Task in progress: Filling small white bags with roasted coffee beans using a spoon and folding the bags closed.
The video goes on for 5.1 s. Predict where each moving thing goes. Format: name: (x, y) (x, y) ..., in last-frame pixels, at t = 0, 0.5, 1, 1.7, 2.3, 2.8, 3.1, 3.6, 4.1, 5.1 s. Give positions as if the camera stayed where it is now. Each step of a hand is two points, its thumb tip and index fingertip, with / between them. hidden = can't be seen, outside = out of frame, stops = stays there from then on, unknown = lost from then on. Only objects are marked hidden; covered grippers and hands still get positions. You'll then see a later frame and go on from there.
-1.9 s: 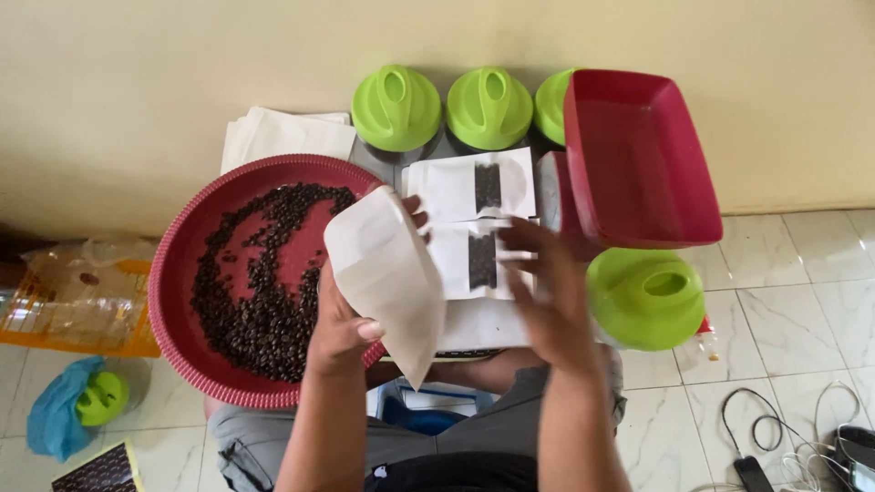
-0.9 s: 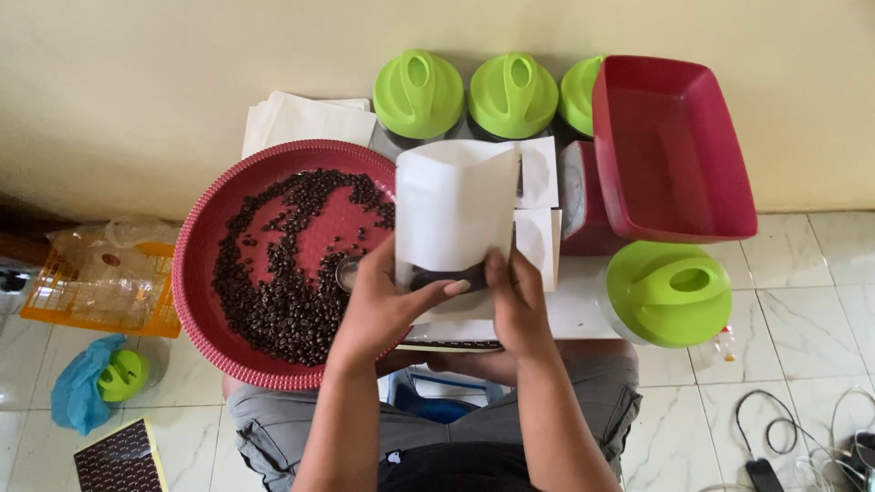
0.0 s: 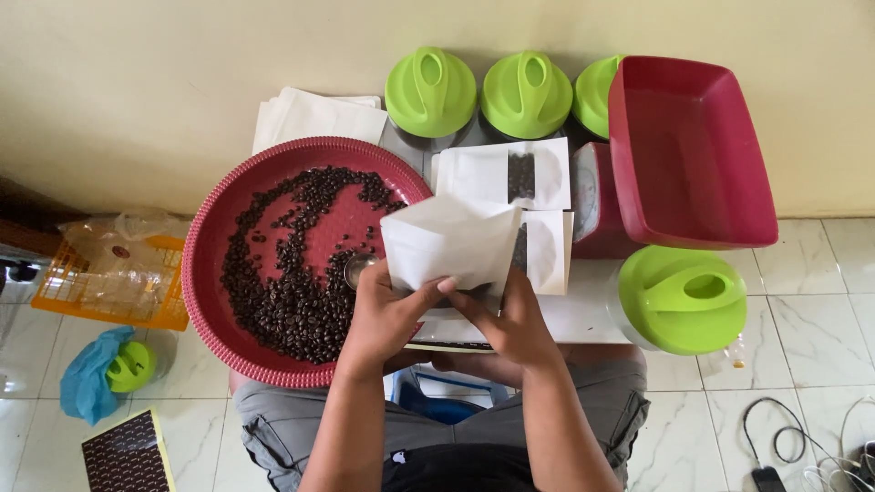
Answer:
white paper pouch with window, filled with coffee beans: (450, 253) (461, 261) (460, 274) (454, 289) (451, 302) (457, 300) (457, 300) (461, 305) (458, 297) (464, 290)
left hand: (469, 281)/(451, 268) (471, 274)/(463, 266) (466, 280)/(462, 280) (436, 275)/(432, 275) (434, 276)/(431, 274) (424, 271)/(419, 267) (422, 272)/(415, 270) (449, 286)/(437, 268) (444, 287)/(438, 279) (445, 285)/(442, 280)
right hand: (443, 290)/(445, 274) (463, 260)/(463, 273) (461, 264)/(460, 282) (470, 270)/(469, 281) (487, 268)/(485, 276) (505, 268)/(509, 284) (500, 263)/(504, 282) (506, 267)/(506, 288) (470, 282)/(471, 286) (502, 278)/(501, 283)

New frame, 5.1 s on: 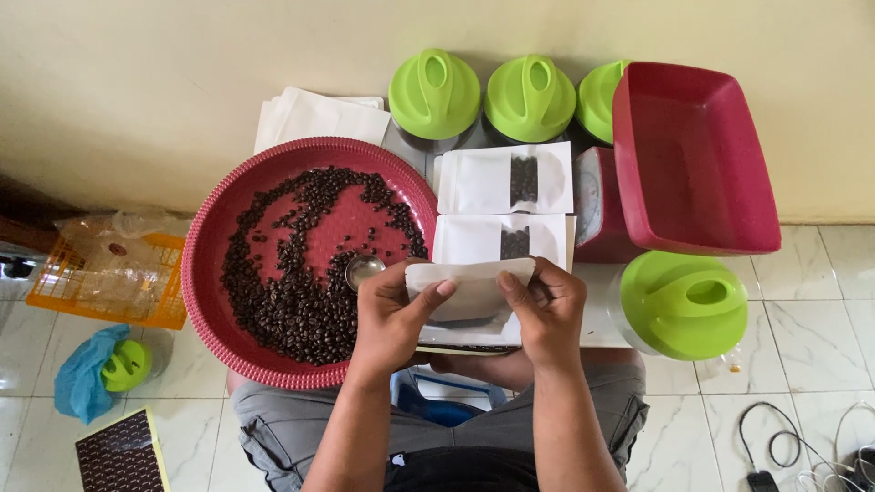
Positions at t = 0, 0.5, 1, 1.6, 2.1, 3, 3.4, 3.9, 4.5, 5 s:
left hand: (451, 286)/(447, 281) (434, 282)/(430, 282) (460, 295)/(448, 298) (476, 307)/(459, 307) (475, 308)/(462, 307) (448, 287)/(446, 290) (437, 288)/(431, 291) (438, 287)/(431, 298) (463, 294)/(458, 297) (465, 298)/(456, 306)
right hand: (507, 279)/(506, 285) (526, 272)/(521, 283) (504, 285)/(499, 290) (462, 293)/(465, 301) (476, 292)/(481, 304) (511, 276)/(513, 289) (520, 277)/(519, 288) (524, 278)/(521, 284) (483, 293)/(484, 299) (465, 300)/(462, 304)

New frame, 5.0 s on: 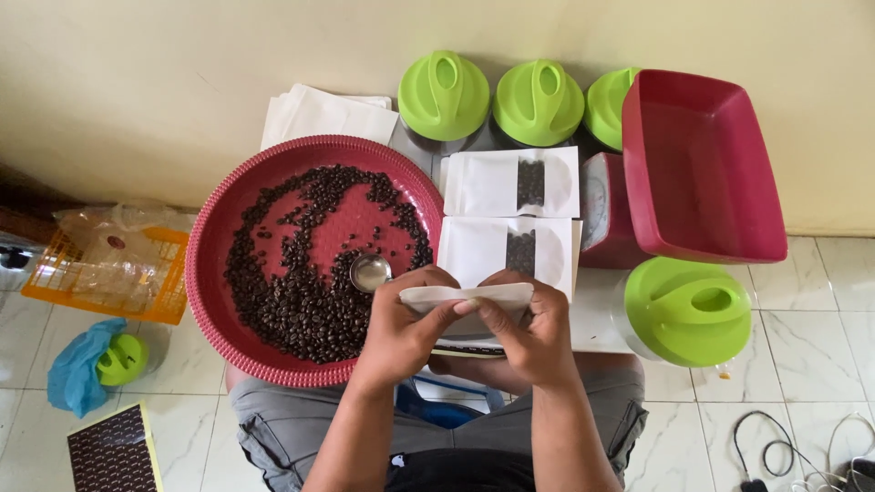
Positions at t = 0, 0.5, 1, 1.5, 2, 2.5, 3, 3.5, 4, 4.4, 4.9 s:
white paper pouch with window, filled with coffee beans: (468, 305) (467, 299) (479, 299) (472, 252) (472, 233) (514, 182) stops
metal spoon: (372, 273) (372, 273) (372, 273) (372, 273) (372, 273) (372, 273) (372, 273) (372, 273) (372, 273) (390, 290) (312, 271)
left hand: (474, 299)/(465, 307) (454, 297)/(439, 302) (440, 289)/(425, 296) (446, 304)/(414, 251) (414, 237)/(387, 209) (473, 205)/(451, 177) (479, 211)/(473, 196) (481, 212)/(475, 191) (439, 257)/(426, 229) (345, 295)/(327, 272) (286, 287)/(267, 267)
right hand: (475, 301)/(471, 306) (500, 288)/(504, 290) (528, 285)/(531, 283) (465, 284)/(471, 276) (541, 242)/(542, 234) (565, 212)/(589, 201) (541, 229)/(563, 201) (537, 241)/(553, 209) (495, 276)/(490, 263) (444, 308)/(457, 285) (417, 285)/(419, 277)

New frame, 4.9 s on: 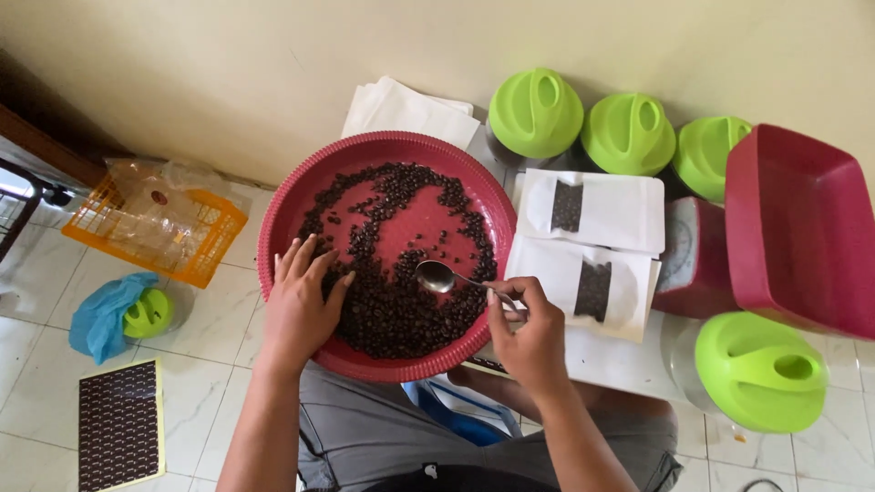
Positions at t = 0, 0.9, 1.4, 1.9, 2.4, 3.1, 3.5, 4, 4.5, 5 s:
metal spoon: (469, 283) (442, 198) (398, 248) (410, 178) (362, 258) (388, 253) (418, 178) (379, 266) (458, 214) (428, 288)
left hand: (353, 279)/(337, 255) (346, 255)/(337, 238) (337, 246)/(332, 230) (321, 243)/(320, 228) (303, 241)/(310, 221) (317, 245)/(322, 228) (311, 245)/(317, 226) (311, 246)/(320, 227) (316, 269)/(331, 245) (326, 275)/(334, 255)
right hand: (494, 301)/(498, 294) (444, 211)/(436, 200) (412, 273)/(401, 266) (415, 207)/(404, 199) (386, 281)/(369, 279) (405, 273)/(385, 269) (424, 196)/(411, 189) (408, 293)/(387, 290) (469, 237)/(452, 227) (455, 283)/(439, 287)

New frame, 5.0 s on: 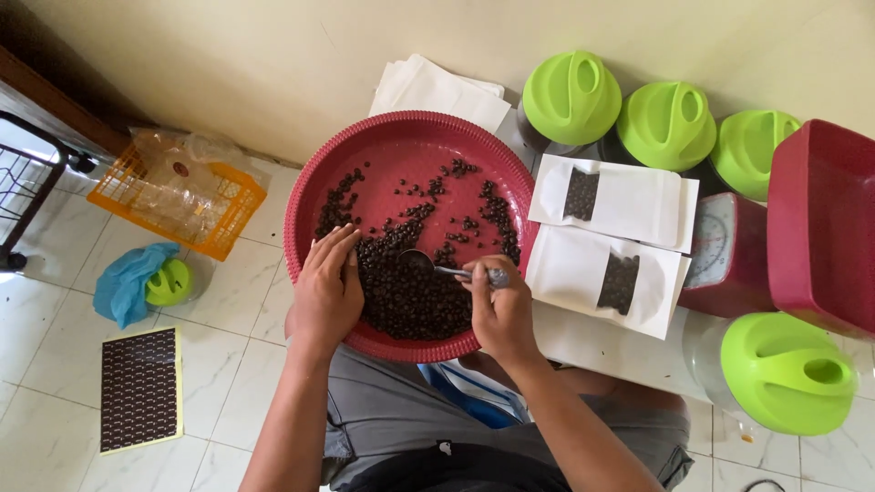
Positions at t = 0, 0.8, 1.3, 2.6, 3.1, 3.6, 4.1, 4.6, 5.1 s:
metal spoon: (455, 272) (530, 258) (716, 275) (865, 313) (531, 204) (518, 220) (478, 284) (520, 268) (554, 274)
left hand: (353, 254)/(362, 234) (412, 260)/(423, 239) (553, 253)/(570, 225) (569, 258)/(576, 237) (420, 276)/(415, 258) (429, 273)/(424, 255) (415, 271)/(411, 252) (417, 271)/(415, 250) (438, 277)/(440, 254)
right hand: (483, 268)/(466, 272) (574, 253)/(554, 254) (804, 285)/(776, 288) outside (540, 228)/(522, 214) (531, 234)/(517, 229) (507, 277)/(494, 283) (564, 259)/(545, 262) (607, 268)/(588, 270)

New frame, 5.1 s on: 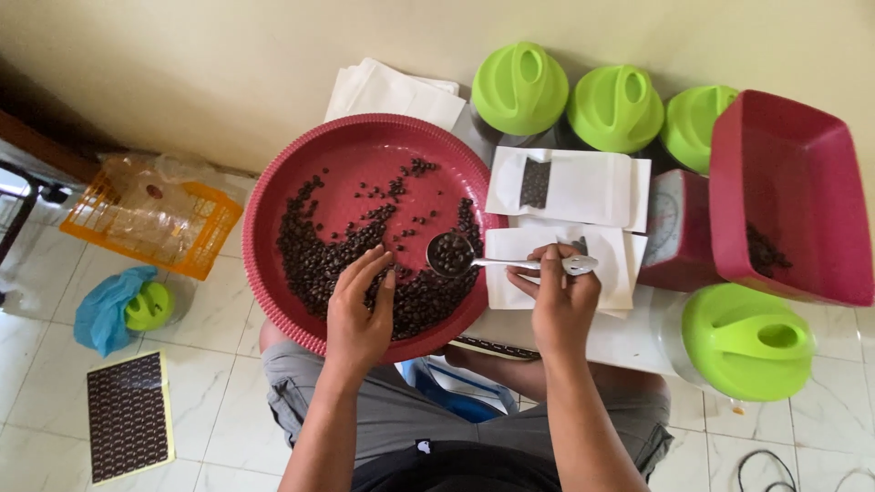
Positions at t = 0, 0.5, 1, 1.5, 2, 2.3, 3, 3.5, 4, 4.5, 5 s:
metal spoon: (506, 262) (678, 284) outside outside (566, 253) (480, 215) (399, 265) (456, 249) (477, 255) (490, 260) (542, 260)
left hand: (389, 275)/(391, 252) (512, 275)/(518, 252) (573, 304)/(578, 274) (532, 299)/(537, 271) (417, 279)/(414, 261) (361, 279)/(353, 261) (327, 286)/(335, 266) (344, 284)/(354, 266) (355, 283)/(365, 263) (370, 283)/(379, 262) (431, 272)/(442, 252)
right hand: (554, 252)/(539, 256) (762, 295)/(742, 292) outside outside (596, 288)/(592, 278) (485, 223)/(479, 218) (427, 255)/(417, 264) (489, 239)/(474, 247) (520, 241)/(503, 247) (532, 244)/(518, 249) (600, 250)/(582, 253)

